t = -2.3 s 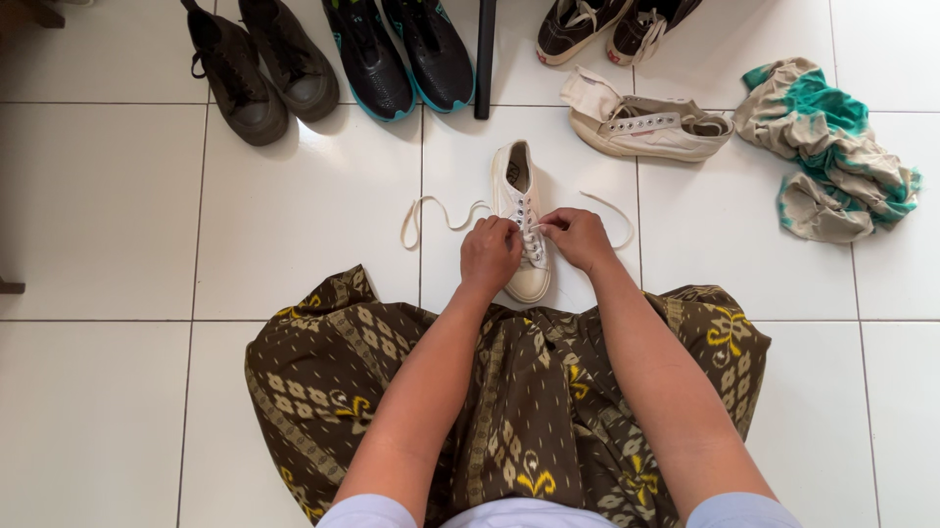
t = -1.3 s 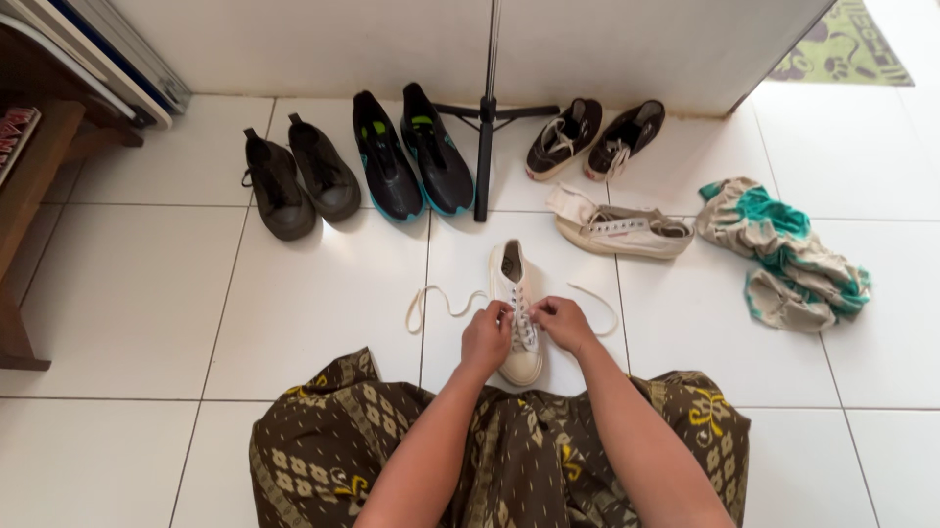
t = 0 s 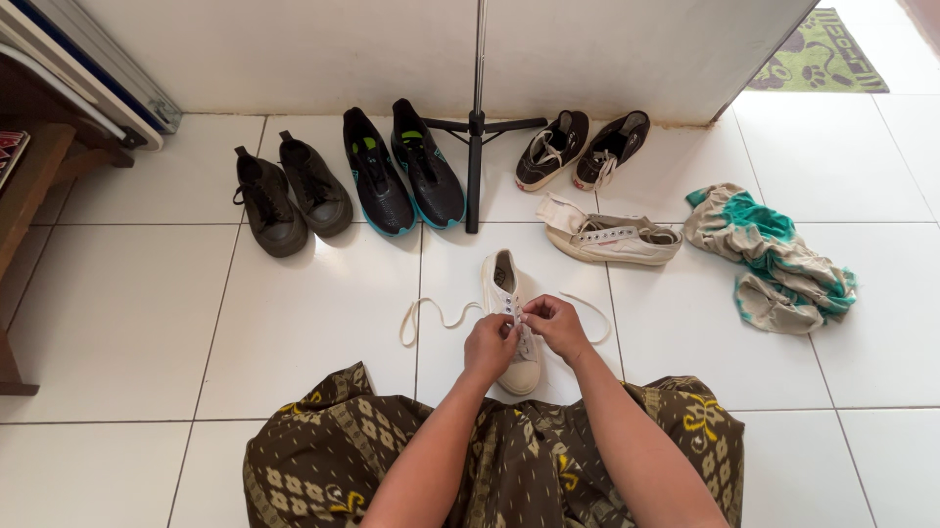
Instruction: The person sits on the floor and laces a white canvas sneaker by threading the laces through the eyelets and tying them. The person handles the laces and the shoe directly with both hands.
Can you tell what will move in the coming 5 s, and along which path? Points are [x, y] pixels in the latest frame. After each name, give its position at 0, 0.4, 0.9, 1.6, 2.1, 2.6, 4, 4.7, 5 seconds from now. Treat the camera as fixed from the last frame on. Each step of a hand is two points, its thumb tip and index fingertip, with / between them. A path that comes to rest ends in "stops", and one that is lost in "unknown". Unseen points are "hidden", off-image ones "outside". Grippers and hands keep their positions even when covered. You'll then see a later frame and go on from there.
white canvas sneaker: [511, 323] [510, 326] [505, 320] [513, 321] [514, 321] [509, 321] [494, 313] stops
left hand: [520, 329]/[513, 325] [517, 333]/[509, 331] [501, 332]/[509, 313] [507, 328]/[505, 306] [517, 329]/[509, 309] [512, 325]/[502, 312] [501, 323]/[490, 309] [509, 321]/[505, 314] [509, 323]/[504, 314]
right hand: [525, 317]/[527, 313] [526, 316]/[527, 312] [530, 315]/[530, 311] [531, 313]/[532, 310] [527, 315]/[527, 313] [522, 315]/[524, 313] [578, 283]/[578, 275] [515, 312]/[510, 303] [516, 312]/[511, 303]

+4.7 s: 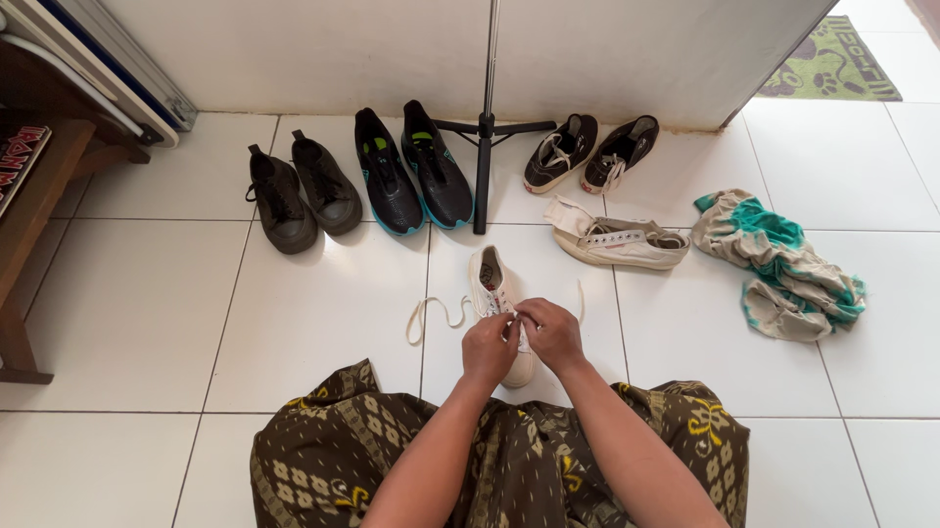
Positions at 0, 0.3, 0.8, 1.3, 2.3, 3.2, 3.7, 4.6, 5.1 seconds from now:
white shoelace: [514, 314] [514, 316] [523, 311] [531, 310] [531, 307] [541, 340] [504, 324] [491, 320] [493, 318]
left hand: [517, 324]/[513, 316] [518, 326]/[513, 316] [516, 327]/[514, 322] [509, 324]/[507, 318] [491, 319]/[490, 317] [524, 346]/[524, 327] [488, 322]/[487, 291] [487, 315]/[479, 305] [487, 314]/[484, 299]
right hand: [523, 315]/[519, 306] [524, 314]/[520, 306] [544, 299]/[543, 289] [586, 289]/[586, 283] [636, 290]/[638, 282] [685, 277]/[682, 272] [514, 313]/[514, 304] [502, 326]/[501, 321] [500, 325]/[498, 320]

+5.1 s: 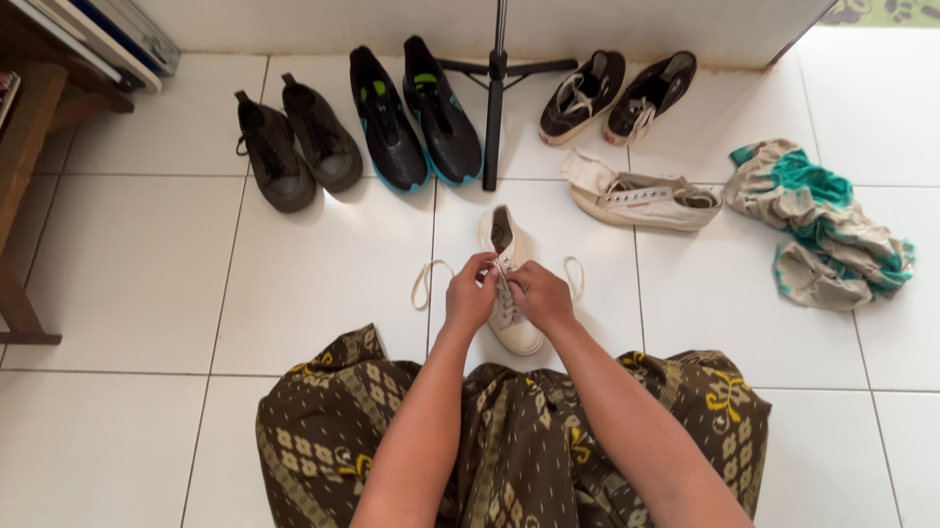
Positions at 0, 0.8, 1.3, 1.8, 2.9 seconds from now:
white shoelace: [502, 274] [504, 278] [504, 278] [485, 265] [509, 275]
left hand: [497, 270]/[493, 255] [500, 277]/[498, 276] [496, 275]/[495, 275] [450, 252]/[450, 250] [497, 280]/[498, 274]
right hand: [510, 282]/[507, 276] [511, 285]/[510, 263] [515, 286]/[521, 248] [521, 279]/[524, 247] [542, 278]/[530, 268]

